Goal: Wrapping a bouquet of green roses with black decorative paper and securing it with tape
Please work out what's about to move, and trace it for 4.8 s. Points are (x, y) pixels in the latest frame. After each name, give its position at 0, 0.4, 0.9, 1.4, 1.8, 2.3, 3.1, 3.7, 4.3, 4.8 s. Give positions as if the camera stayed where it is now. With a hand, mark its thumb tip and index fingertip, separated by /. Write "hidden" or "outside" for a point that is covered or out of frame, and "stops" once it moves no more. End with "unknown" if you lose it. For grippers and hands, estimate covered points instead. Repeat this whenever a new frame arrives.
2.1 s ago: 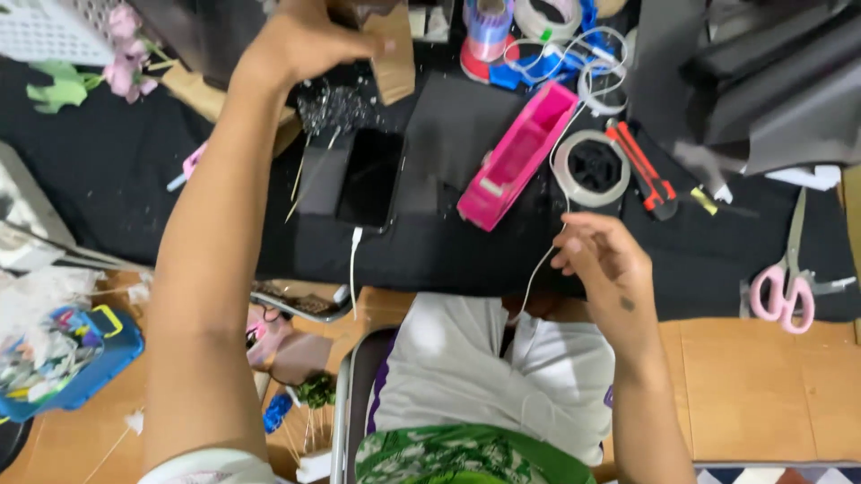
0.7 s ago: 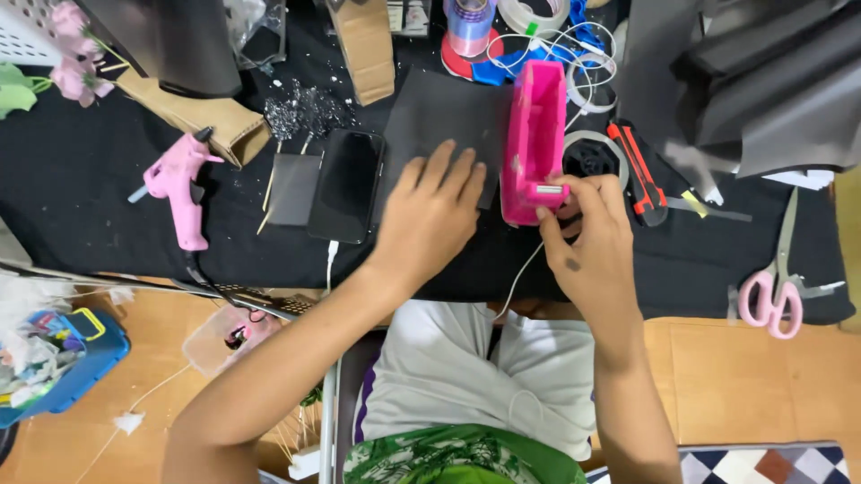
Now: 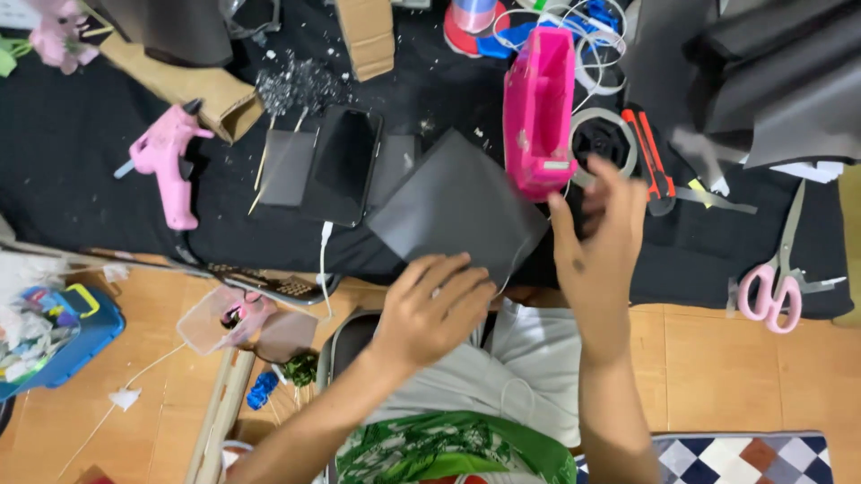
translucent black paper sheet: (457, 212) (513, 263) (611, 307) (597, 310) (593, 349) (556, 370) (548, 390) (547, 381) (545, 450) (499, 330)
left hand: (492, 295)/(494, 290) (535, 308)/(538, 293) (611, 281)/(616, 253) (558, 316)/(550, 292) (558, 451)/(561, 341) (522, 450)/(527, 437) (535, 480)/(527, 472) (518, 406)/(534, 390) (514, 466)/(529, 370) (464, 347)/(468, 310)
right hand: (562, 202)/(586, 172) (574, 342)/(607, 286) (656, 323)/(686, 291) (641, 315)/(655, 304) (653, 366)/(668, 349) (611, 408)/(630, 384) (575, 418)/(594, 385) outside/(639, 359) (571, 442)/(558, 407) (567, 381)/(573, 339)

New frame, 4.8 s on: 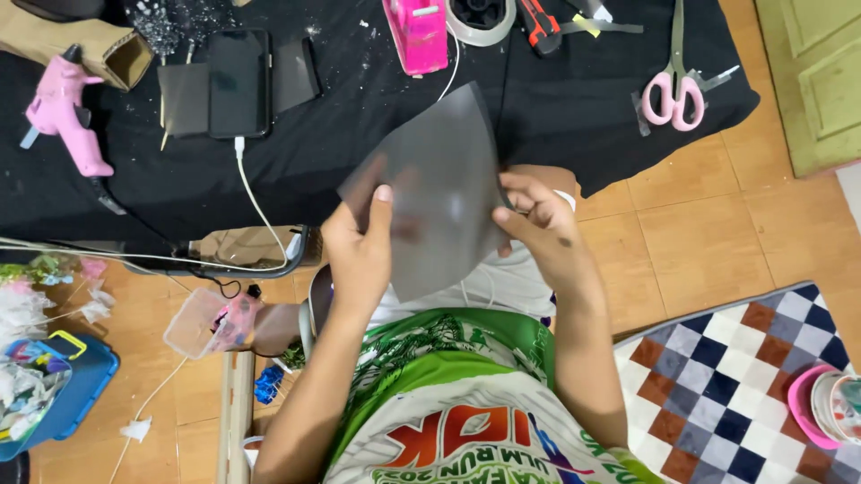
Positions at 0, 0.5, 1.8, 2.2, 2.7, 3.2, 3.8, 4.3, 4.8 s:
translucent black paper sheet: (430, 191) (438, 176) (496, 167) (499, 152) (508, 155) (486, 159) (466, 183) (462, 186) (483, 184)
left hand: (383, 189)/(379, 156) (389, 192)/(374, 143) (437, 212)/(472, 170) (473, 210)/(473, 155) (473, 212)/(489, 166) (463, 190)/(471, 182) (451, 204)/(463, 201) (447, 204)/(460, 198) (459, 232)/(458, 180)
right hand: (498, 210)/(497, 174) (568, 214)/(535, 153) (506, 195)/(532, 138) (512, 193)/(529, 144) (485, 199)/(517, 151) (500, 196)/(532, 153) (515, 194)/(507, 179) (485, 207)/(515, 154) (507, 197)/(513, 172)

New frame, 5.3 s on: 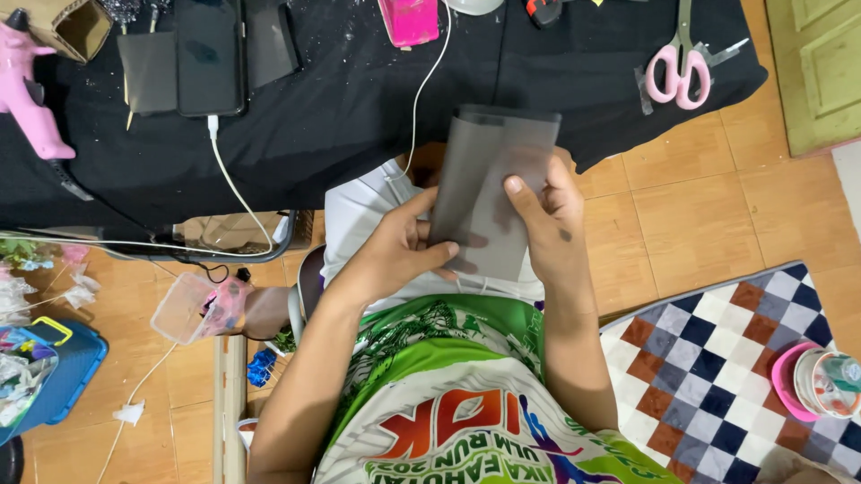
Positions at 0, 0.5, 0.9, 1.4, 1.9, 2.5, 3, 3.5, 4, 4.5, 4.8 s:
translucent black paper sheet: (490, 195) (442, 181) (476, 190) (482, 196) (480, 197) (464, 199) (441, 206) (426, 251) (428, 254) (451, 219) (439, 198)
left hand: (459, 249)/(464, 185) (442, 216)/(424, 148) (418, 212)/(437, 163) (418, 225)/(453, 210) (419, 226)/(442, 205) (401, 203)/(405, 161) (409, 205)/(424, 189) (446, 217)/(450, 217) (448, 220)/(448, 221) (416, 161)/(429, 135) (400, 195)/(411, 171)
right hand: (507, 179)/(512, 162) (488, 213)/(491, 178) (515, 186)/(502, 164) (486, 201)/(497, 157) (471, 207)/(484, 159) (476, 208)/(483, 181) (499, 206)/(516, 152) (512, 224)/(471, 189) (472, 237)/(464, 211) (491, 205)/(496, 160) (497, 193)/(495, 169)

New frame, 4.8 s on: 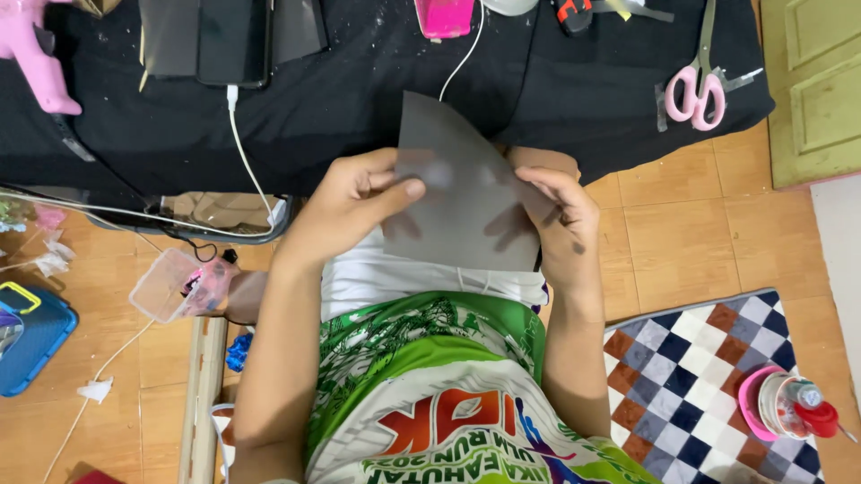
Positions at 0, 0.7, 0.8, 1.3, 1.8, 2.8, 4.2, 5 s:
translucent black paper sheet: (460, 191) (448, 204) (447, 202) (441, 204) (465, 223) (503, 205) (509, 206) (515, 198)
left hand: (423, 183)/(434, 160) (447, 142)/(438, 134) (443, 139)/(437, 133) (448, 142)/(454, 140) (496, 174)/(492, 166) (482, 205)/(478, 188) (492, 205)/(511, 174) (484, 233)/(522, 189)
right hand: (518, 191)/(517, 167) (505, 201)/(486, 208) (501, 205)/(482, 207) (503, 229)/(499, 206) (489, 227)/(491, 191) (522, 210)/(527, 183) (508, 218)/(515, 185) (512, 203)/(517, 176)

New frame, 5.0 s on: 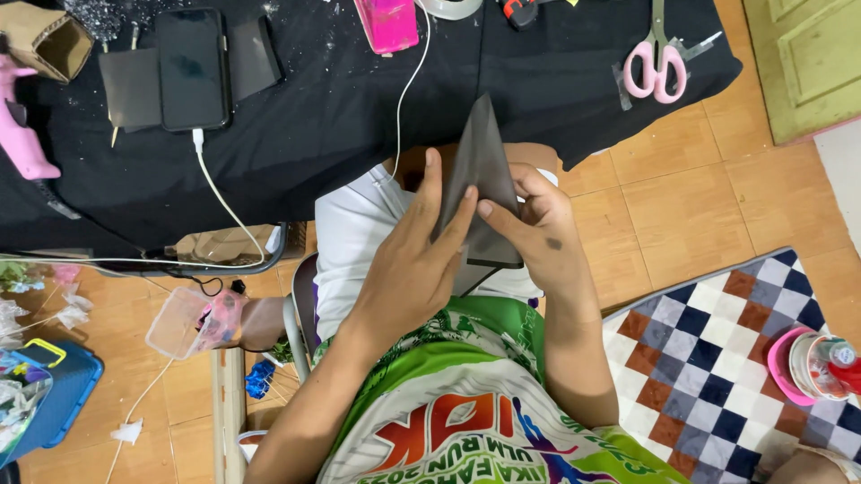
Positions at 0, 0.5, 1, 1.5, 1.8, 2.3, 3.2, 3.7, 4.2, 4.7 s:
translucent black paper sheet: (480, 199) (478, 205) (478, 221) (472, 219) (465, 242) (444, 253) (447, 265) (445, 264) (442, 255) (455, 175)
left hand: (455, 237)/(482, 190) (459, 251)/(491, 213) (458, 261)/(497, 237) (460, 269)/(494, 238) (457, 230)/(429, 156) (450, 200)/(463, 181) (420, 192)/(418, 195) (427, 191)/(435, 178) (437, 189)/(442, 175) (448, 186)/(424, 140)
right hand: (480, 204)/(481, 177) (483, 204)/(475, 186) (478, 219)/(468, 203) (467, 219)/(458, 204) (456, 236)/(458, 216) (442, 255)/(443, 236) (445, 268)/(438, 236) (447, 266)/(438, 231) (443, 261)/(438, 229) (474, 180)/(497, 134)

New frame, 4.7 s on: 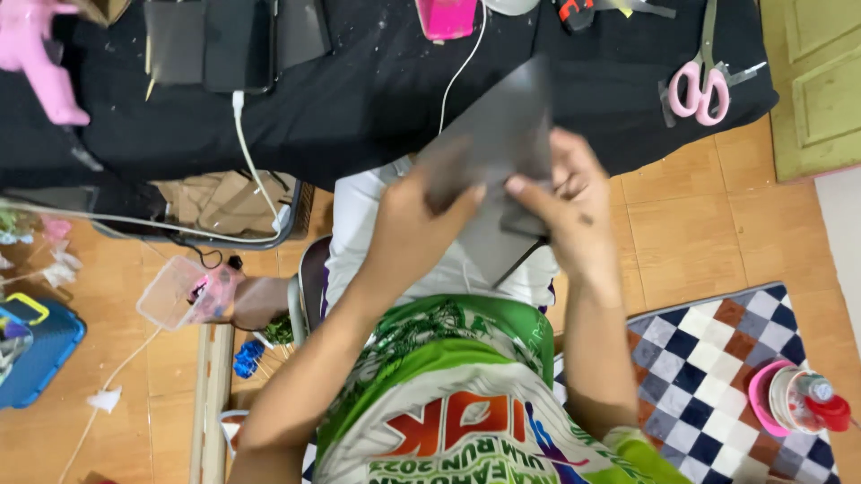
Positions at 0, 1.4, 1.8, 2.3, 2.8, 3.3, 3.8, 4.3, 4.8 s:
translucent black paper sheet: (498, 168) (605, 56) (606, 63) (604, 64) (610, 59) (609, 62) (603, 66) stops
left hand: (495, 178)/(474, 128) (577, 52)/(598, 55) (577, 72)/(607, 68) (587, 82)/(601, 67) (581, 84)/(604, 71) (587, 86)/(601, 74) (579, 99)/(598, 76) (584, 98)/(597, 73) (579, 110)/(592, 71)
right hand: (514, 175)/(543, 132) (616, 63)/(629, 27) (621, 68)/(625, 30) (607, 74)/(622, 29) (613, 59)/(627, 20) (629, 28)/(643, 3) (617, 31)/(625, 5) (605, 51)/(619, 6) (596, 50)/(618, 5)

